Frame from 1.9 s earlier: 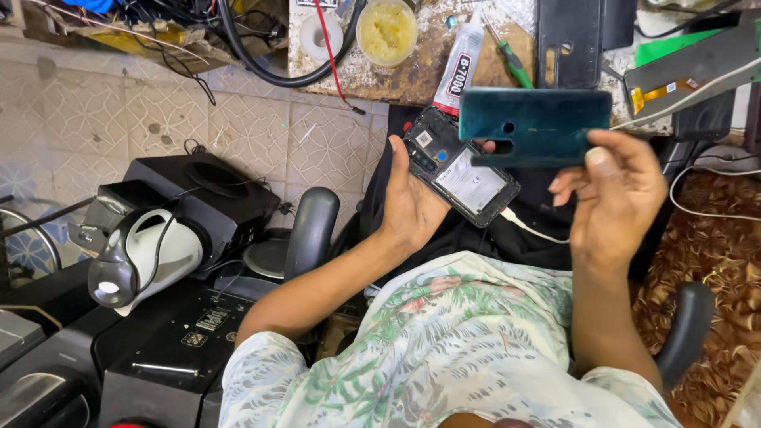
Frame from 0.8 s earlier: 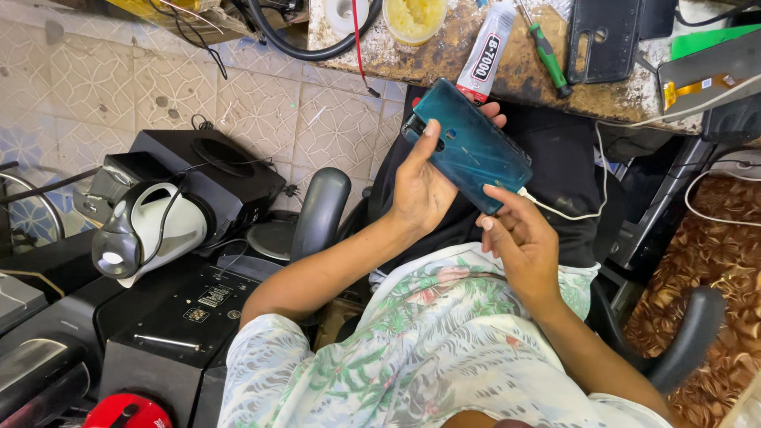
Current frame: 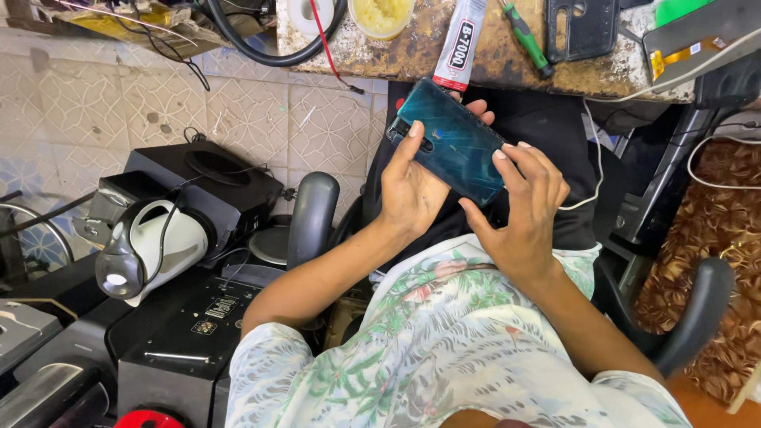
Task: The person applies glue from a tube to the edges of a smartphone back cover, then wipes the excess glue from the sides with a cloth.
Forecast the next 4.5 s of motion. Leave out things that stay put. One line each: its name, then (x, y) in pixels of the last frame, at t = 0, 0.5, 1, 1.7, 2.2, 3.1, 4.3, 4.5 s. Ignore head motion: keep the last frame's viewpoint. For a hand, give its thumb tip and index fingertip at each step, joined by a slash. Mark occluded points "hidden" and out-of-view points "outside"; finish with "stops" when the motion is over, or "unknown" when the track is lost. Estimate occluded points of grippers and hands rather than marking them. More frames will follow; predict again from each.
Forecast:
teal phone back cover: (453, 141) (454, 142) (454, 139) (461, 136) (467, 138) (501, 172) (581, 158) (581, 158)
opened smartphone body: (448, 146) (449, 146) (449, 145) (454, 143) (463, 141) (501, 172) (581, 158) (581, 158)
left hand: (420, 124)/(458, 95) (425, 123)/(462, 96) (426, 121)/(460, 98) (435, 135)/(460, 100) (450, 147)/(474, 108) (462, 146)/(475, 132) (493, 183)/(496, 204) (552, 198)/(549, 177)
right hand: (460, 193)/(495, 154) (462, 194)/(497, 148) (466, 191)/(475, 166) (473, 191)/(464, 190) (472, 188)/(482, 155) (742, 105)/outside (635, 150)/(633, 144) (661, 138)/(642, 126)

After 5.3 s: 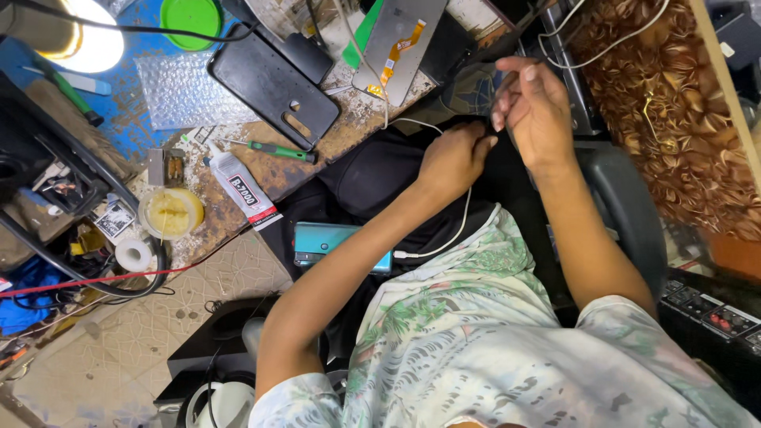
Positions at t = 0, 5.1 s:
left hand: (493, 144)/(484, 140) outside
right hand: (524, 68)/(500, 72) (584, 80)/(547, 87)

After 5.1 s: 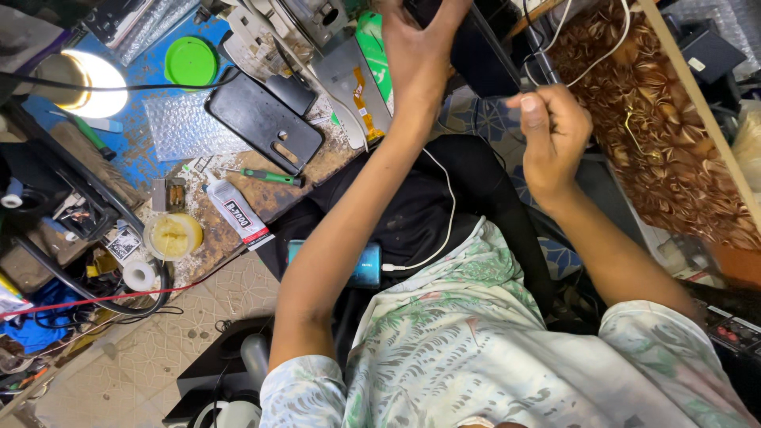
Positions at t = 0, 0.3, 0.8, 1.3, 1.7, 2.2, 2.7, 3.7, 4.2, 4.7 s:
black smartphone: (478, 50) (474, 61) (478, 91) (494, 117) (494, 126) (496, 126) (497, 128) (425, 109) (496, 37) (511, 20)
black charging cable: (531, 78) (530, 118) (559, 96) (534, 105) (521, 122) (515, 122) (512, 121) (551, 115) (567, 112) (528, 97)
left hand: outside outside/(425, 32) (464, 18)/(440, 29) (520, 128)/(518, 51) (509, 124)/(524, 69) (491, 120)/(543, 67) (476, 123)/(550, 63) (509, 133)/(558, 86) (530, 229)/(527, 215) outside/(494, 402)
right hand: (532, 100)/(506, 107) (531, 133)/(538, 152) (549, 111)/(538, 104) (552, 110)/(548, 90) (532, 121)/(533, 121) (527, 119)/(542, 132) (522, 121)/(541, 133) (514, 133)/(510, 143) (539, 63)/(541, 72) (526, 30)/(524, 37)

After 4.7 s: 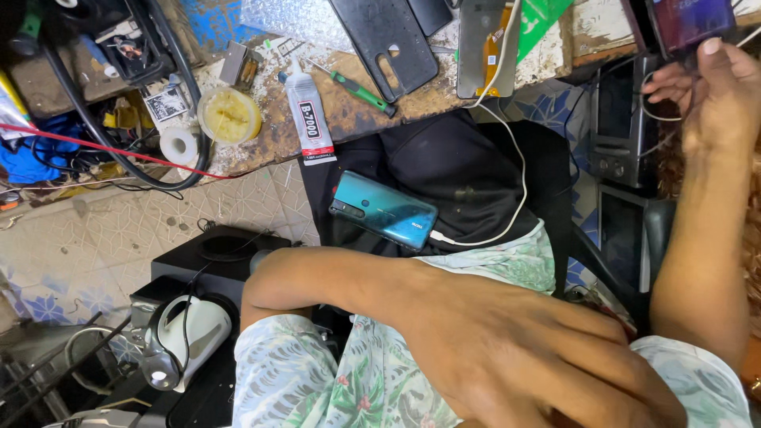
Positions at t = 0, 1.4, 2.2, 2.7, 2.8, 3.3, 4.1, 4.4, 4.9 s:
teal phone back cover: (383, 210) (383, 210) (356, 214) (357, 212) (353, 208) (323, 210) (317, 213) (319, 214) (325, 224)
opened smartphone body: (383, 210) (383, 210) (356, 214) (357, 212) (353, 208) (323, 210) (317, 213) (319, 214) (325, 224)
black smartphone: (692, 21) (666, 38) hidden hidden hidden hidden hidden hidden hidden
black charging cable: (658, 115) (675, 101) hidden hidden hidden hidden hidden hidden hidden
left hand: outside (433, 244)/(444, 235) (294, 204)/(308, 208) (311, 201)/(322, 203) (310, 200)/(322, 196) (319, 213)/(324, 193) (315, 220)/(324, 195) (317, 222)/(326, 195) (323, 227)/(333, 208)
right hand: (708, 40)/(689, 47) (747, 39)/(708, 46) (388, 186)/(382, 177) (378, 199)/(372, 192) (377, 195)/(370, 187) (354, 196)/(345, 173) (345, 204)/(341, 165) (334, 190)/(343, 181) (330, 170)/(342, 169)

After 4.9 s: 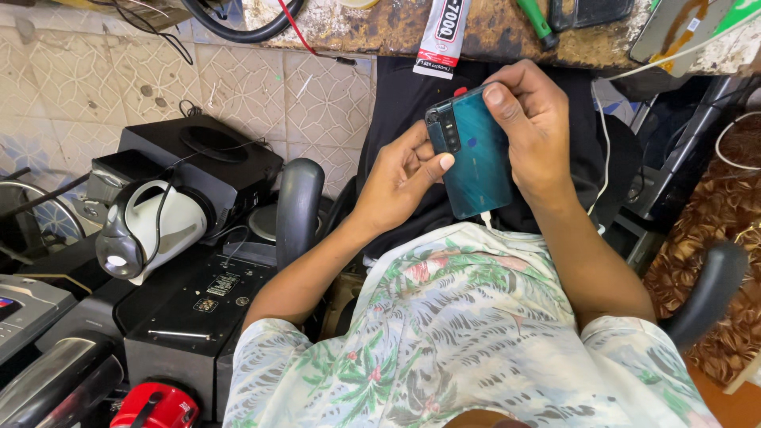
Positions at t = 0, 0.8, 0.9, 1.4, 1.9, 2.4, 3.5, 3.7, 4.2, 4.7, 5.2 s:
teal phone back cover: (471, 152) (469, 151) (463, 140) (434, 94) (444, 75) (486, 89) (458, 147) (454, 150) (449, 156) (457, 142) (455, 143)
opened smartphone body: (471, 152) (469, 151) (463, 140) (434, 94) (444, 75) (486, 89) (458, 147) (454, 150) (449, 156) (457, 142) (455, 143)
left hand: (449, 156)/(456, 138) (447, 158)/(454, 145) (438, 152)/(447, 130) (425, 138)/(427, 123) (455, 166)/(451, 152) (464, 179)/(460, 163) (403, 132)/(403, 161) (398, 125)/(401, 159) (385, 127)/(391, 163) (388, 115)/(420, 131) (359, 100)/(408, 134)
right hand: (489, 87)/(485, 93) (459, 103)/(469, 91) (463, 108)/(472, 91) (474, 148)/(479, 146) (500, 122)/(491, 124) (509, 105)/(497, 102) (477, 126)/(467, 125) (474, 133)/(463, 134) (472, 135)/(460, 135) (487, 117)/(478, 118) (489, 113)/(482, 112)

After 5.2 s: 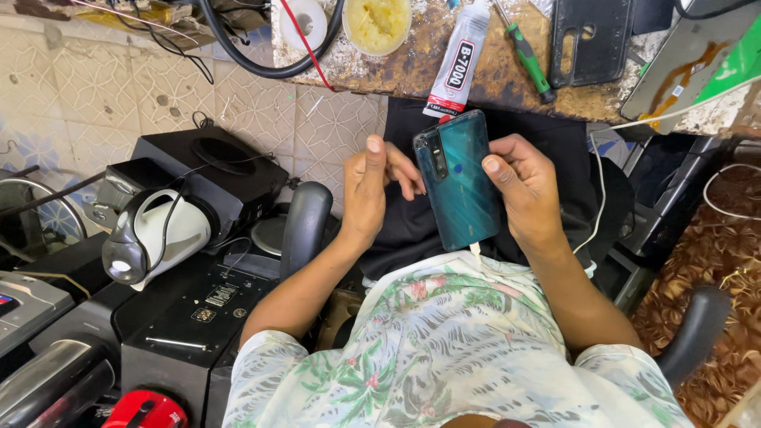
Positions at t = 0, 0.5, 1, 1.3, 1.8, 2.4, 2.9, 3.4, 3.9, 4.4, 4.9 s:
teal phone back cover: (459, 181) (452, 181) (441, 187) (419, 183) (415, 186) (408, 185) (413, 183) (403, 192) (380, 167) stops
opened smartphone body: (459, 181) (452, 181) (441, 187) (419, 183) (415, 186) (408, 185) (413, 183) (403, 192) (380, 167) stops
B-7000 glue tube: (459, 62) (459, 62) (459, 62) (459, 62) (459, 62) (461, 67) (506, 54) (499, 99) (496, 125) (513, 152) (508, 147)
left hand: (374, 139)/(417, 171) (404, 148)/(430, 140) (421, 163)/(453, 149) (403, 151)/(445, 138) (416, 154)/(459, 147) (390, 145)/(457, 149) (399, 136)/(416, 180) (437, 161)/(423, 162) (448, 177)/(434, 156) (439, 185)/(447, 215) (441, 193)/(444, 212)
right hand: (492, 155)/(485, 153) (491, 157)/(486, 154) (479, 156)/(472, 154) (475, 109)/(476, 121) unknown

